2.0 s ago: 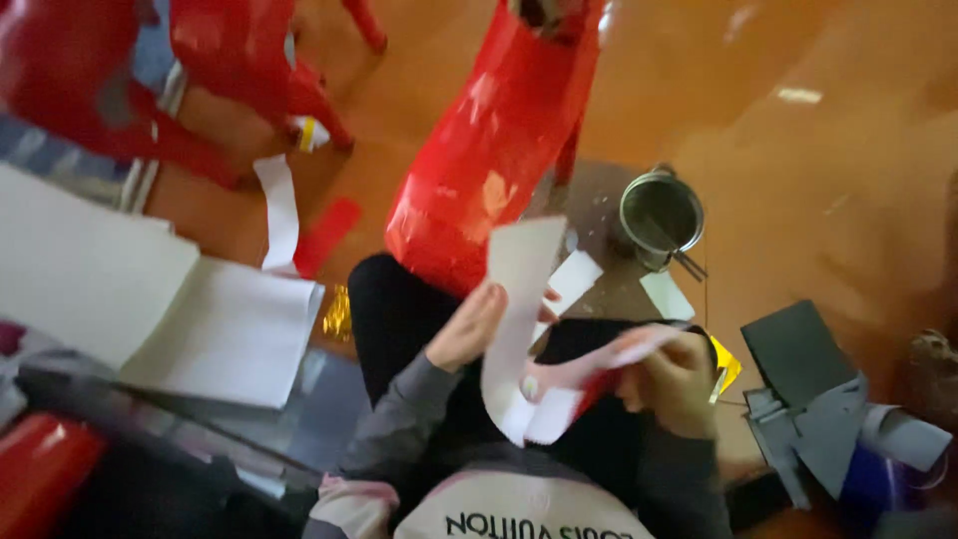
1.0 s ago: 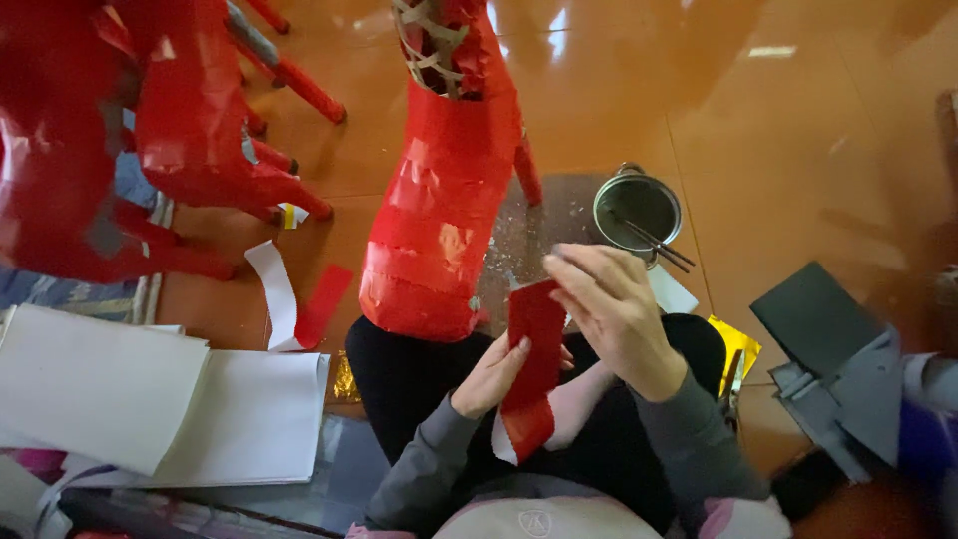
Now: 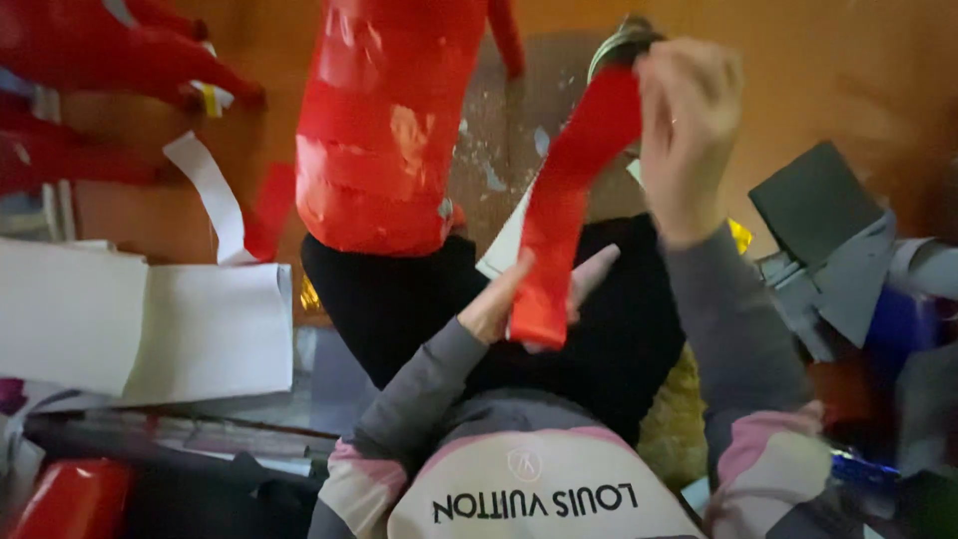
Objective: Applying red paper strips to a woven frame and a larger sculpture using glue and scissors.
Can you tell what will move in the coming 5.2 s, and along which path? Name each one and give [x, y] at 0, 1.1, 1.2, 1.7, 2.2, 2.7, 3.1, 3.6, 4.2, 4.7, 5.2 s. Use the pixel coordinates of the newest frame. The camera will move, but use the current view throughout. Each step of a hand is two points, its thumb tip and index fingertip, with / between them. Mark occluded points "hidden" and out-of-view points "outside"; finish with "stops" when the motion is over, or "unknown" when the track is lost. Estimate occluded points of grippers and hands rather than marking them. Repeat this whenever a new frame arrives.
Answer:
red paper strip with white back: [560, 210] [502, 261] [505, 277] [534, 294] [534, 314] [534, 339] [536, 342] [554, 319] [531, 270] [508, 278] [533, 280]
black-handled pinking scissors: [732, 283] [732, 283] [732, 283] [697, 300] [679, 356] [647, 382] [633, 379] [624, 269] [520, 368] [597, 354] [593, 343]
left hand: [527, 256]/[563, 271] [494, 234]/[514, 236] [491, 223]/[521, 231] [538, 240]/[552, 243] [540, 269]/[576, 260] [564, 327]/[569, 346] [570, 333]/[600, 333] [578, 308]/[586, 251] [530, 283]/[547, 276] [516, 274]/[526, 285] [515, 289]/[521, 298]
right hand: [635, 85]/[631, 74] [533, 311]/[539, 347] [543, 327]/[545, 351] [665, 332]/[702, 301] [685, 433]/[632, 351] [693, 424]/[602, 388] [649, 427]/[599, 383] [589, 301]/[614, 241] [545, 361]/[523, 339] [602, 421]/[570, 347] [599, 393]/[569, 351]

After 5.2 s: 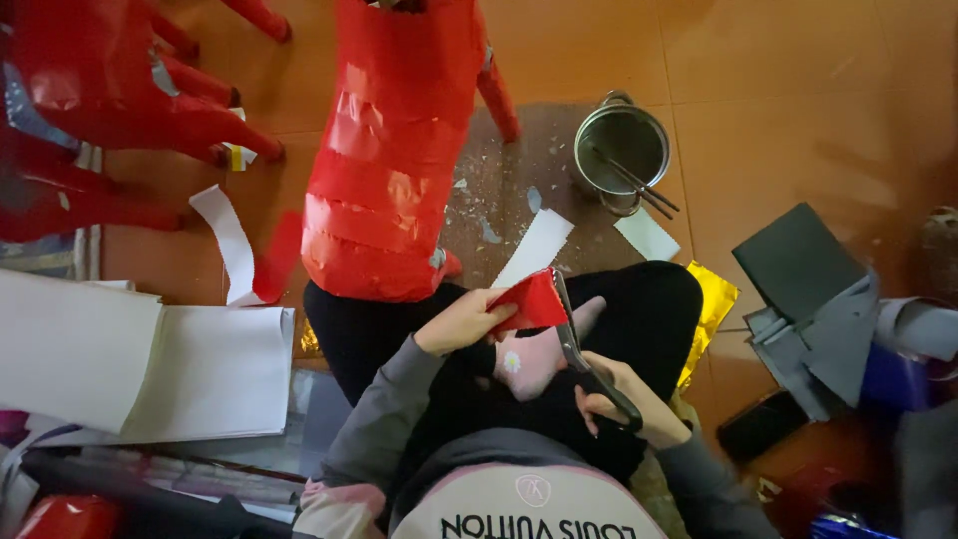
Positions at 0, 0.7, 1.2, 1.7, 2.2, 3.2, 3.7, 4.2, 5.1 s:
red paper strip with white back: [528, 304] [524, 308] [549, 327] [549, 285] [554, 252] [504, 241] [488, 255] [474, 241] [499, 252]
short red paper strip with white back: hidden hidden hidden [580, 280] [654, 266] [695, 232] stops
black-handled pinking scissors: [581, 359] [686, 373] [715, 399] stops
thin glue stick applicator: [636, 187] [636, 187] [636, 187] [636, 187] [636, 187] [621, 175] [555, 212] [489, 244] [513, 313]
left hand: [512, 312]/[517, 321] [518, 274]/[531, 286] [551, 305]/[547, 305] [567, 284]/[544, 268] [558, 267]/[554, 257] [491, 270]/[485, 254] [477, 264]/[473, 261] [483, 253]/[472, 254] [486, 262]/[483, 268]
right hand: [584, 404]/[559, 369] [655, 381]/[682, 355] [623, 321]/[616, 308] [577, 294]/[581, 286] [673, 273]/[691, 273] [635, 198]/[633, 189] [564, 235]/[563, 224] [520, 275]/[507, 256] [534, 346]/[528, 330]

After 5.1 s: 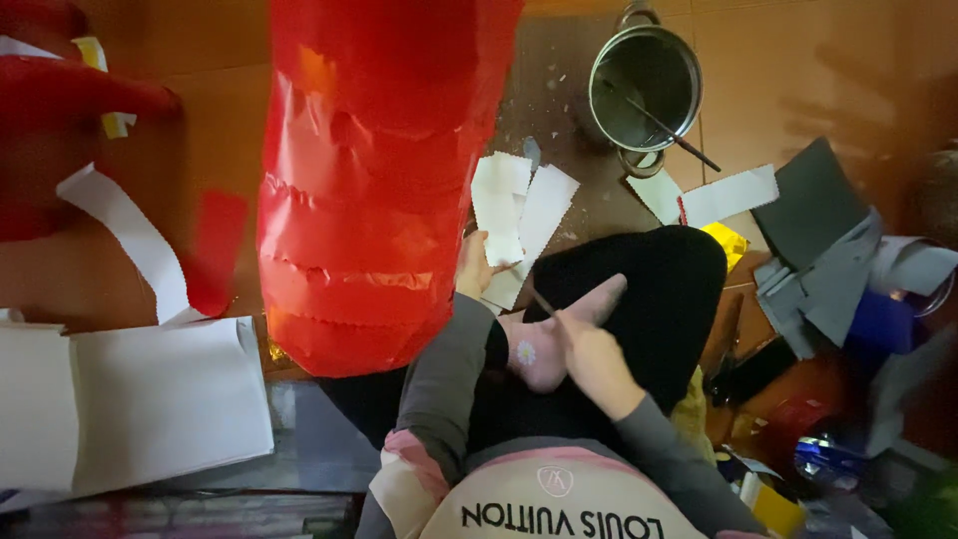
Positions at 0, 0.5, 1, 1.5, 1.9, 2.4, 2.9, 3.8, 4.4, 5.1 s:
red paper strip with white back: [498, 210] [499, 215] [502, 215] [503, 212] [512, 218] [520, 303] [311, 20] outside outside outside
thin glue stick applicator: [545, 305] [513, 208] [526, 210] [554, 199] [621, 127] [648, 125] stops
left hand: [487, 225]/[480, 228] [490, 232]/[491, 233] [492, 233]/[489, 234] [494, 234]/[494, 234] [503, 230]/[500, 231] [514, 308]/[512, 298] [33, 18]/outside outside outside outside
right hand: [566, 334]/[555, 313] [543, 251]/[534, 221] [554, 256]/[545, 232] [582, 241]/[587, 217] [604, 197]/[617, 151] [536, 302]/[532, 294] [529, 3]/[538, 7] outside outside outside

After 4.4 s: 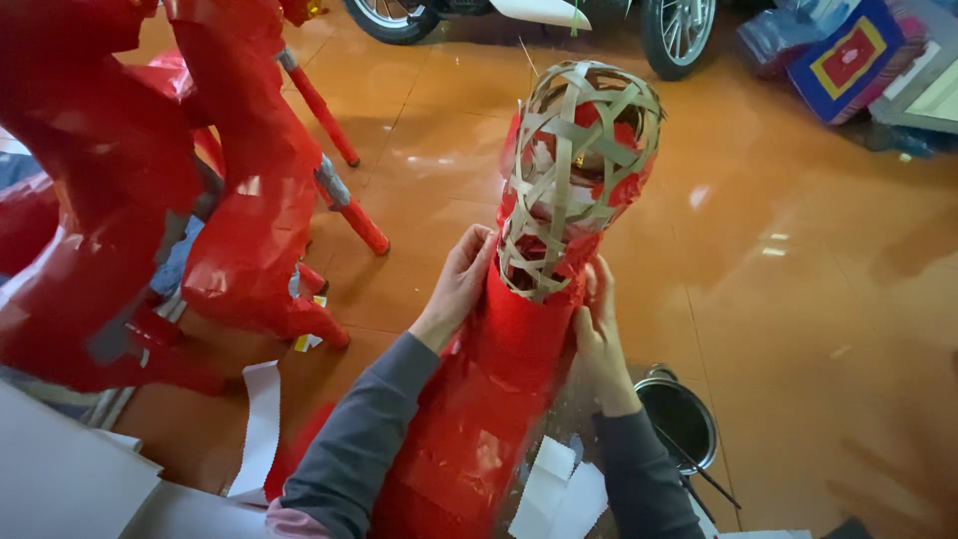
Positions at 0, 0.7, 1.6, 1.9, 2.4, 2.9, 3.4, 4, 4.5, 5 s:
red paper strip with white back: [527, 317] [527, 339] [543, 318] [548, 311] stops
short red paper strip with white back: [543, 488] [543, 488] [546, 491] [550, 509] [551, 507] [550, 517] [547, 528] [543, 512] [539, 516] [543, 487]
thin glue stick applicator: [681, 472] [681, 472] [681, 472] [661, 455] [636, 481] [585, 496] [555, 505] outside [569, 495] [658, 449]
left hand: [495, 237]/[503, 244] [508, 261]/[538, 261] [544, 534]/[528, 511] outside/[523, 523] [536, 538]/[523, 529] [538, 538]/[523, 531] outside [527, 530]/[528, 535] [527, 529]/[522, 536] [551, 516]/[542, 513]
right hand: [582, 302]/[595, 259] [589, 289]/[549, 265] [600, 529]/[589, 501] [672, 488]/[668, 488] [640, 512]/[635, 500] outside/[602, 525] outside/[569, 535] outside outside/[578, 522] [662, 502]/[659, 484]

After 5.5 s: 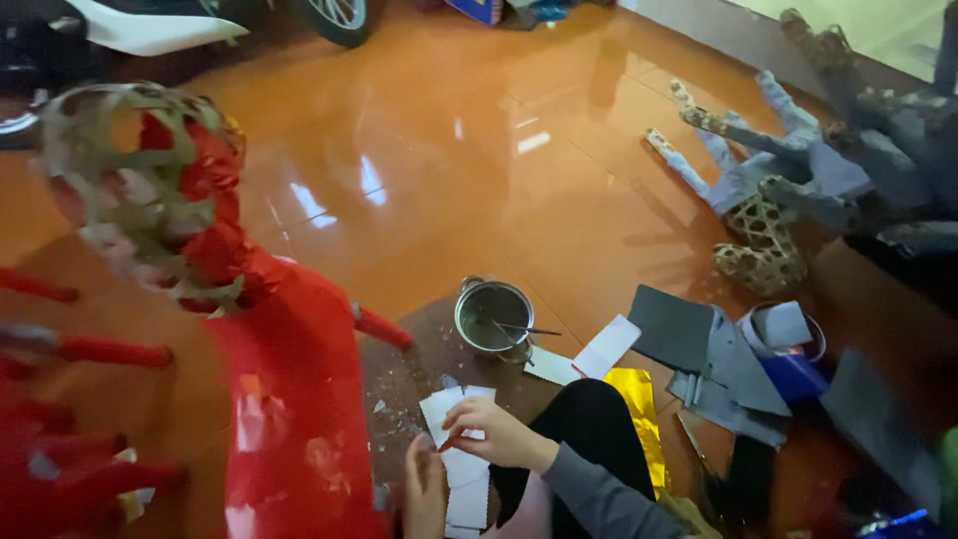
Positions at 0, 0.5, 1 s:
short red paper strip with white back: [448, 434] [374, 400] [264, 276]
left hand: [427, 457]/[426, 444] [311, 446]/[310, 435] [165, 257]/[184, 247]
right hand: [452, 443]/[454, 440] [421, 355]/[415, 359] [301, 229]/[305, 246]

